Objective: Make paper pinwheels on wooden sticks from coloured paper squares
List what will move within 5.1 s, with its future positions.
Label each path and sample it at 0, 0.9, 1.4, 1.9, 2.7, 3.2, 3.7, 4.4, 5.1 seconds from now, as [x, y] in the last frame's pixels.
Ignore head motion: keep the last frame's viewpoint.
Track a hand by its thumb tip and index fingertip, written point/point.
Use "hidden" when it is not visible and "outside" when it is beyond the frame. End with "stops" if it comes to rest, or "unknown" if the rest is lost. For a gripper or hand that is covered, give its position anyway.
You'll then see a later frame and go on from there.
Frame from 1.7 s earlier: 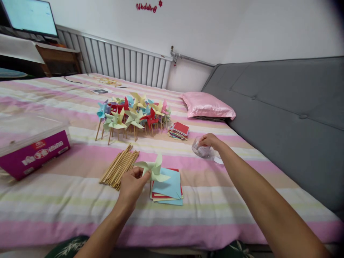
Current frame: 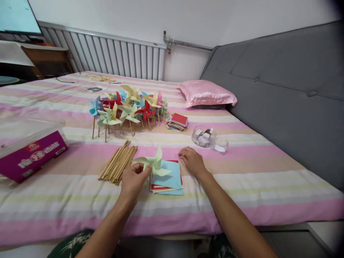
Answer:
pale green paper pinwheel head: [154, 164] [154, 164] [159, 167] [159, 167] [162, 167] [163, 168] [164, 168] [164, 169] [164, 171]
small metal pin: hidden [170, 166] [159, 175] [160, 174] hidden hidden hidden hidden hidden
left hand: [153, 166]/[151, 171] [154, 167]/[153, 173] [160, 171]/[159, 177] [160, 172]/[154, 178] [162, 173]/[157, 180] [162, 173]/[157, 179] [162, 174]/[160, 179] [165, 175]/[163, 180] [167, 177]/[165, 179]
right hand: [183, 156]/[179, 157] [173, 165]/[171, 167] [163, 174]/[160, 177] [163, 174]/[162, 175] [165, 173]/[170, 168] [163, 174]/[160, 170] [163, 173]/[159, 168] [164, 173]/[161, 170] [162, 176]/[161, 175]

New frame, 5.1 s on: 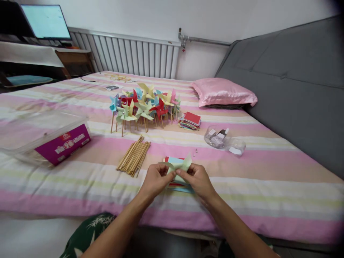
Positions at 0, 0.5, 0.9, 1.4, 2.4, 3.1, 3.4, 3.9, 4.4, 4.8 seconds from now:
pale green paper pinwheel head: [178, 166] [183, 164] [185, 163] [184, 163] [194, 161] [190, 173] [191, 173] [190, 173] [191, 175] [192, 176]
wooden stick: hidden hidden hidden hidden [178, 156] [182, 164] [182, 165] [182, 166] stops
left hand: [181, 172]/[179, 174] [141, 155]/[139, 157] [140, 156]/[136, 160] [138, 158]/[134, 160] [174, 164]/[173, 167] [178, 169]/[177, 173] [180, 170]/[180, 173] [181, 171]/[180, 174] [179, 172]/[177, 175] [181, 173]/[177, 176]
right hand: [176, 170]/[175, 170] [183, 164]/[181, 163] [185, 164]/[183, 163] [185, 164]/[183, 164] [193, 163]/[189, 159] [194, 170]/[193, 168] [194, 169]/[193, 167] [195, 170]/[194, 169] stops

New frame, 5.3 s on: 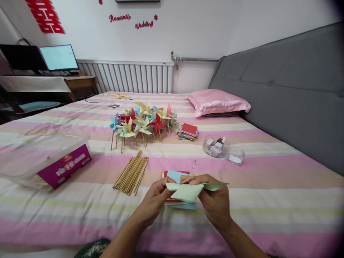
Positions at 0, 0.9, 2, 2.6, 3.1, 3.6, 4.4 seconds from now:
pale green paper pinwheel head: [188, 191] [188, 191] [178, 157] [178, 155] [188, 161] [190, 164] [179, 160]
wooden stick: [183, 182] hidden [171, 175] [170, 174] [179, 175] [181, 175] [176, 182]
left hand: [177, 189]/[177, 191] [177, 190]/[176, 192] [172, 180]/[174, 182] [173, 179]/[171, 181] [179, 186]/[176, 187] [183, 188]/[179, 191] [177, 183]/[179, 188]
right hand: [192, 184]/[190, 185] [192, 184]/[194, 186] [191, 169]/[188, 176] [196, 167]/[197, 165] [191, 173]/[190, 171] [190, 173]/[194, 179] [184, 175]/[183, 181]

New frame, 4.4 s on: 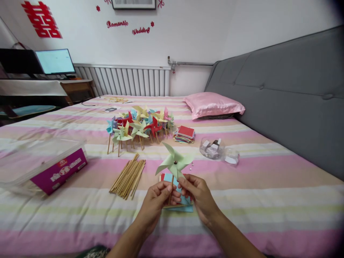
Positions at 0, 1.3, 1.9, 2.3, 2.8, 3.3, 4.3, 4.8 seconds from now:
pale green paper pinwheel head: [175, 163] [183, 164] [180, 161] [172, 160] [175, 161] [189, 167] [192, 168] [169, 155]
wooden stick: [172, 184] [176, 176] [174, 183] [170, 181] [171, 181] [181, 186] [183, 188] [163, 173]
small metal pin: [175, 163] hidden hidden [172, 160] [175, 161] hidden hidden [169, 154]
left hand: [174, 185]/[176, 190] [176, 187]/[172, 189] [176, 187]/[176, 191] [171, 183]/[174, 186] [172, 183]/[174, 188] [181, 191]/[183, 195] [184, 197]/[183, 199] [163, 180]/[164, 181]
right hand: [180, 177]/[179, 183] [186, 174]/[186, 173] [185, 179]/[185, 177] [179, 179]/[178, 188] [188, 172]/[188, 175] [191, 170]/[190, 171] [194, 168]/[193, 167] [196, 167]/[194, 165]

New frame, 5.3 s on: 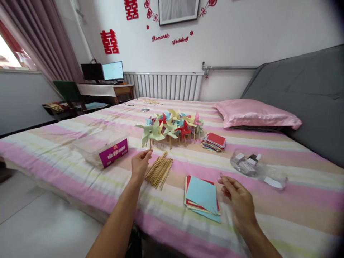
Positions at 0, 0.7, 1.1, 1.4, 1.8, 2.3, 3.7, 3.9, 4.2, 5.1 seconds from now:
pale green paper pinwheel head: [153, 133] [140, 136] [144, 136] [145, 136] [146, 134] [144, 134] [148, 131] stops
wooden stick: [150, 145] [141, 144] [143, 143] [144, 144] [144, 142] [142, 142] [145, 141] stops
left hand: [153, 151]/[153, 152] [142, 148]/[143, 146] [143, 146]/[143, 145] [144, 147]/[144, 145] [144, 147]/[144, 145] [141, 147]/[142, 145] [141, 151]/[140, 150] [151, 156]/[150, 157] [171, 168]/[168, 168] [174, 170]/[171, 169]
right hand: [223, 178]/[221, 179] [214, 181]/[212, 184] [213, 182]/[212, 185] [212, 183]/[212, 185] [213, 183]/[212, 185] [212, 182]/[212, 186] [214, 181]/[213, 183] [216, 180]/[214, 183] [227, 178]/[225, 178] [208, 193]/[211, 179]

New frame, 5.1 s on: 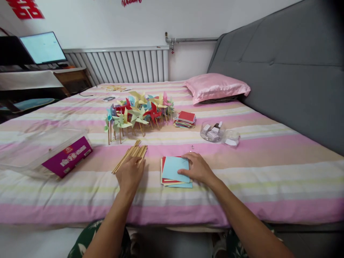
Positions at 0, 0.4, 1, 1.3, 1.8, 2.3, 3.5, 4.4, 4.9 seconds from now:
left hand: [144, 160]/[142, 160] [174, 182]/[173, 171] [170, 180]/[172, 171] [168, 179]/[172, 172] [168, 176]/[172, 171] [168, 177]/[172, 171] [163, 174]/[167, 169] [158, 172]/[163, 170] [160, 174]/[164, 172]
right hand: [179, 171]/[181, 158] [177, 181]/[174, 164] [178, 183]/[174, 168] [179, 182]/[174, 169] [179, 181]/[175, 170] [180, 183]/[176, 170] [181, 180]/[177, 169] stops

